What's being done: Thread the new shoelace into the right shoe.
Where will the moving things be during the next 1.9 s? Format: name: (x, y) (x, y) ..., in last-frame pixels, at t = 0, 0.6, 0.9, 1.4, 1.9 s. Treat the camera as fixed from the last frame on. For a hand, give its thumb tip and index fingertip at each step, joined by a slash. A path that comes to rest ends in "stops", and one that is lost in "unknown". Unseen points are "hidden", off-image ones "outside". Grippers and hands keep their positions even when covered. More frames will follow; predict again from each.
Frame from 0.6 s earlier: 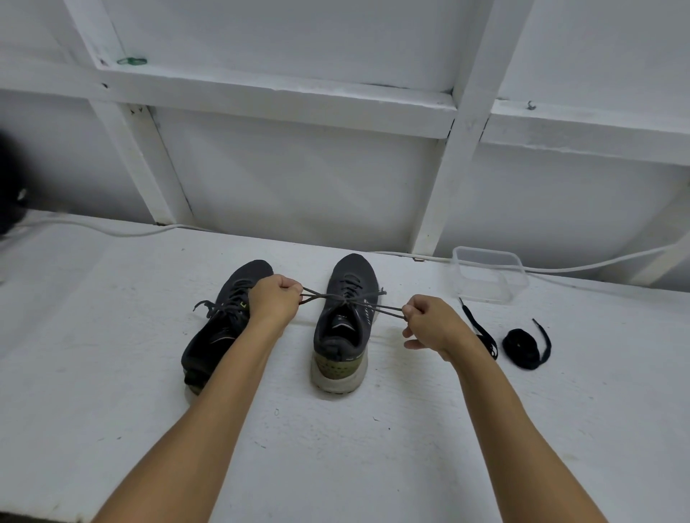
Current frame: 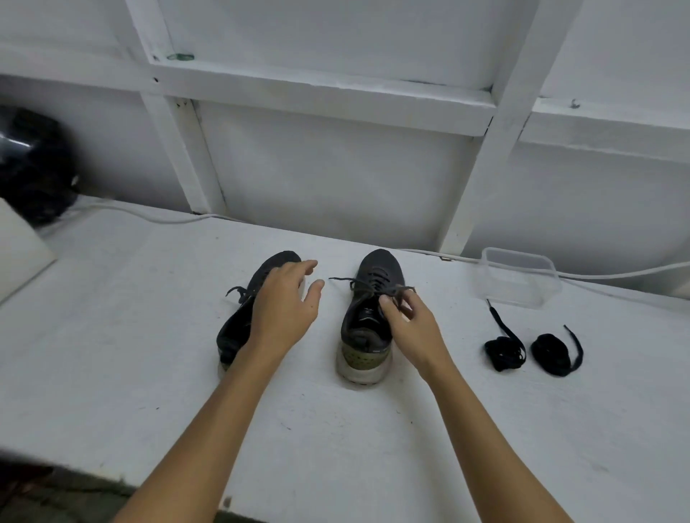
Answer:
dark gray sneaker: (248, 313) (263, 308) (269, 307) (353, 298) (376, 277)
dark gray sneaker: (370, 315) (368, 310) (370, 309) (414, 312) (425, 289)
dark olive shoelace: (375, 286) (370, 289) (371, 289) (419, 296) (432, 272)
left hand: (318, 281)/(312, 263) (272, 367)/(222, 314) (282, 358)/(250, 316) (365, 348)/(338, 301) (388, 328)/(363, 278)
right hand: (382, 296)/(383, 293) (331, 348)/(372, 298) (343, 350)/(371, 314) (389, 356)/(424, 321) (404, 327)/(433, 291)

